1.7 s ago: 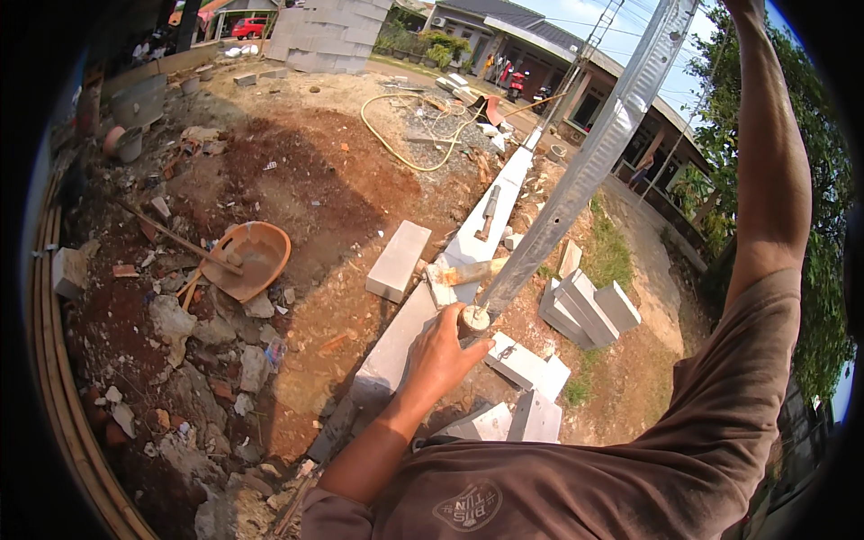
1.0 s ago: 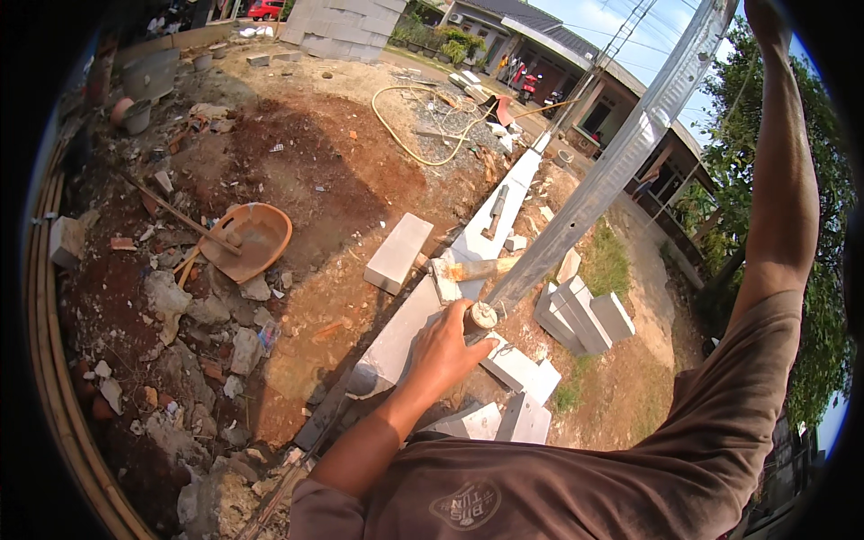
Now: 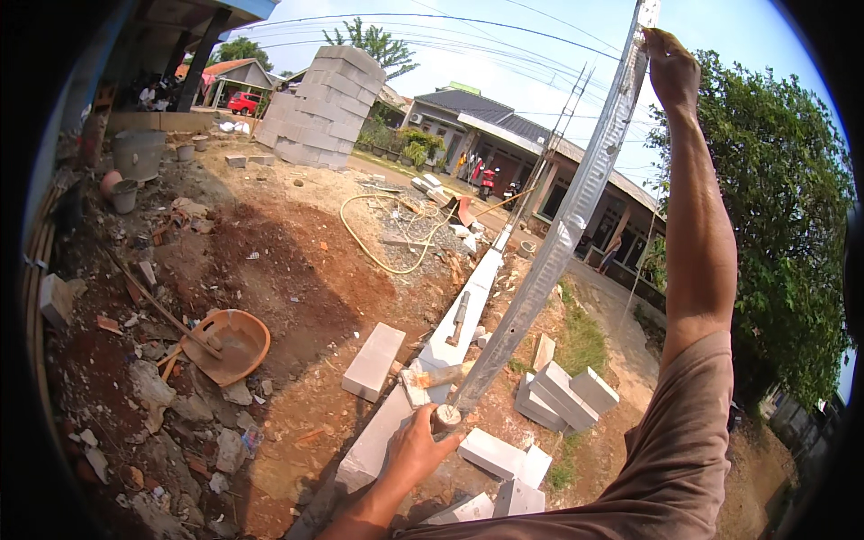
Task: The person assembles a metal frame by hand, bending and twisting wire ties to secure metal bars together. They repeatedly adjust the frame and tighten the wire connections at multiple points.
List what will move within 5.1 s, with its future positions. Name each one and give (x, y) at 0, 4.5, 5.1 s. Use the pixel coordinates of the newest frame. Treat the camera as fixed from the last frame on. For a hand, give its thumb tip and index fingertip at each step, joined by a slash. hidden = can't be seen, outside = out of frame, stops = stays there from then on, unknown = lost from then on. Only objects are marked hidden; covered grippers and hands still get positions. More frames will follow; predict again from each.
right hand: (647, 30)/(650, 28) (585, 308)/(577, 300) (452, 436)/(440, 433)

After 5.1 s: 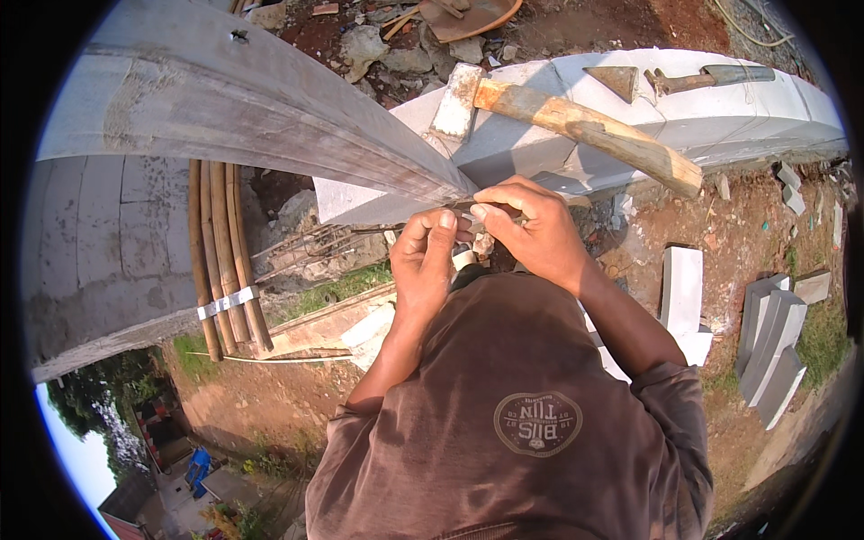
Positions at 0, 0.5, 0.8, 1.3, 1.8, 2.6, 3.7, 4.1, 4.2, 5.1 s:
thin wire tie: (460, 205) (463, 206) (461, 208) (463, 209) (463, 213) (475, 210) (487, 207) (461, 214) (461, 214) (462, 207)
left hand: (446, 216)/(457, 220) (453, 219)/(464, 224) (456, 222)/(468, 220) (463, 224)/(475, 211) (462, 225)/(473, 213) (471, 224)/(465, 233) (428, 206)/(387, 167) (461, 188)/(423, 154) (461, 191)/(425, 155) (447, 222)/(430, 177)
right hand: (485, 214)/(484, 195) (492, 212)/(481, 205) (487, 227)/(480, 214) (479, 242)/(471, 222) (480, 240)/(474, 222) (469, 228)/(467, 223) (482, 229)/(482, 186) (466, 228)/(470, 180) (466, 229)/(471, 179) (480, 203)/(457, 167)

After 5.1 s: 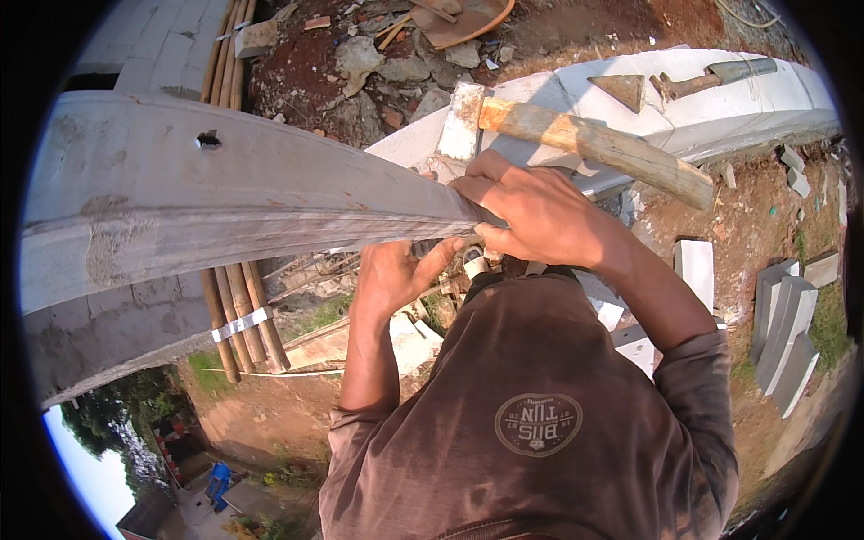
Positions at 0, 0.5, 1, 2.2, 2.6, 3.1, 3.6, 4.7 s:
wooden-handled mallet: (574, 136) (574, 136) (557, 123) (541, 88) (516, 108) (692, 148) (648, 261) (595, 353)
thin wire tie: (471, 234) (471, 232) hidden (441, 175) stops
left hand: (457, 247)/(436, 203) (455, 244)/(436, 221) (460, 240)/(432, 214) (499, 229)/(468, 206) (500, 225)/(473, 202) (434, 278)/(431, 275) (417, 318)/(419, 326) (398, 295)/(396, 297)
right hand: (489, 228)/(464, 192) (500, 228)/(485, 187) (574, 151)/(565, 102) (621, 151)/(606, 105) (594, 146)/(577, 110) (662, 156)/(675, 140) (641, 227)/(650, 224) (596, 336)/(603, 334)

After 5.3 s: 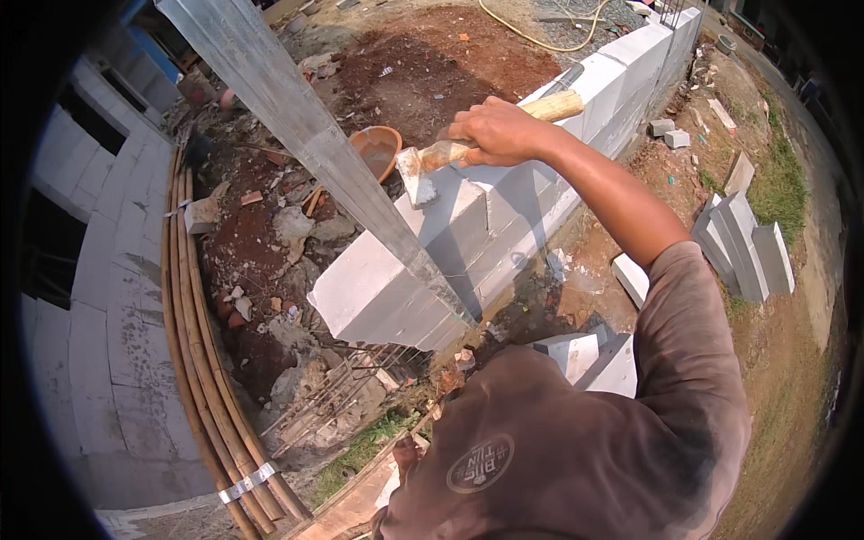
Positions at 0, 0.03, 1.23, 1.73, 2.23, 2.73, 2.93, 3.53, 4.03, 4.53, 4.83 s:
conical metal plumb bob with string: (488, 150) (488, 150) (488, 150) (488, 150) (488, 150) (487, 149) (486, 152) (503, 298) (413, 407) (388, 423) (416, 414)
wooden-handled mallet: (475, 144) (464, 144) (610, 59) (605, 72) stops
left hand: (408, 434)/(416, 439) (412, 436)/(419, 441) (427, 429)/(433, 435) (432, 440)/(438, 446) (429, 418)/(433, 424) (453, 438)/(454, 445) (453, 436)/(451, 443) (431, 404)/(421, 404) (427, 392)/(392, 371) (368, 448)/(360, 439) (367, 482)/(372, 479)
right hand: (466, 163)/(445, 137) (460, 166)/(438, 142) (589, 68)/(600, 71) (596, 67)/(612, 77) (557, 78)/(561, 77) (492, 166)/(482, 139) (500, 161)/(487, 133) (516, 294)/(501, 284) (408, 387)/(407, 383) (403, 418)/(401, 410) (414, 408)/(417, 401)

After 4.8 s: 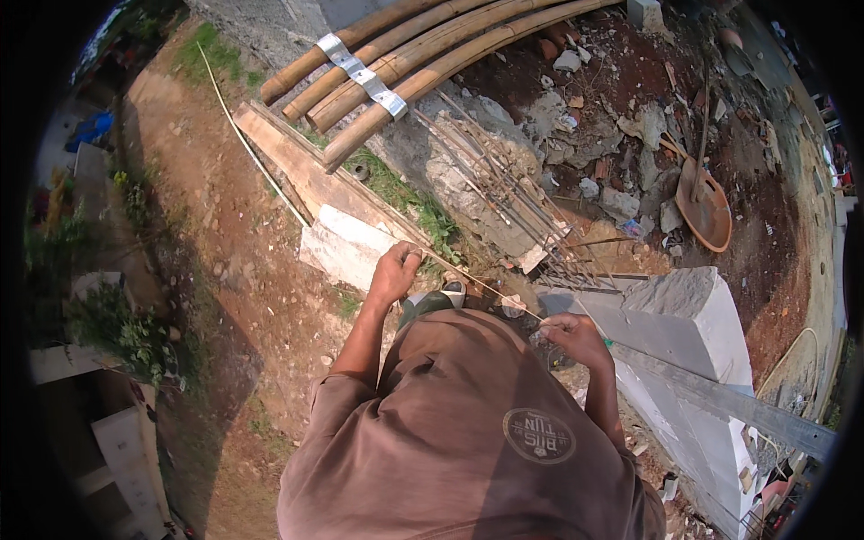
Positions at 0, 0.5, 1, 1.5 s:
conical metal plumb bob with string: (543, 339) (553, 350) (539, 351) (597, 384)
left hand: (417, 254)/(417, 256) (385, 253)/(389, 256) (376, 224)/(378, 231) (415, 251)/(410, 248)
right hand: (545, 331)/(545, 326) (557, 363)/(555, 362) (544, 350)/(544, 348) (609, 369)/(610, 369)

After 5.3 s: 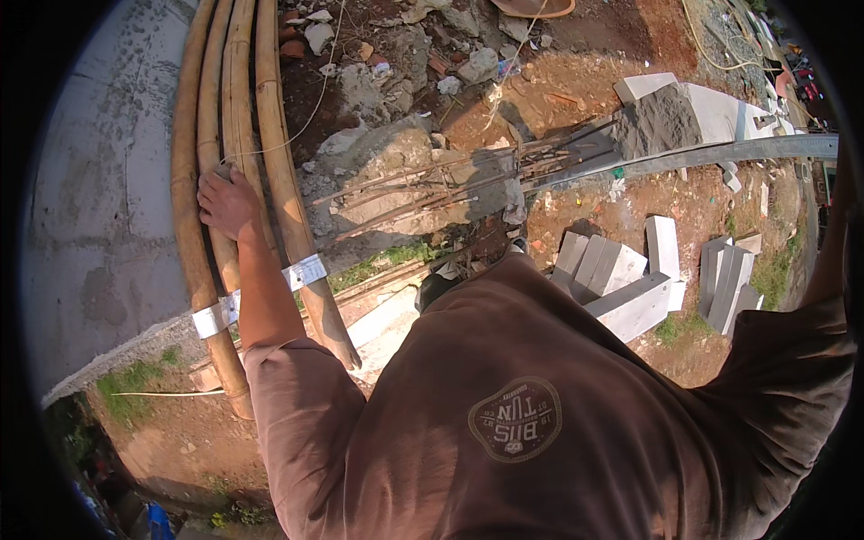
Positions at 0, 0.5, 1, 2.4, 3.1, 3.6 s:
left hand: (234, 170)/(208, 173) (235, 171)/(209, 175) (232, 181)/(205, 177) (396, 208)/(373, 231) (396, 225)/(375, 227) (395, 225)/(372, 226)

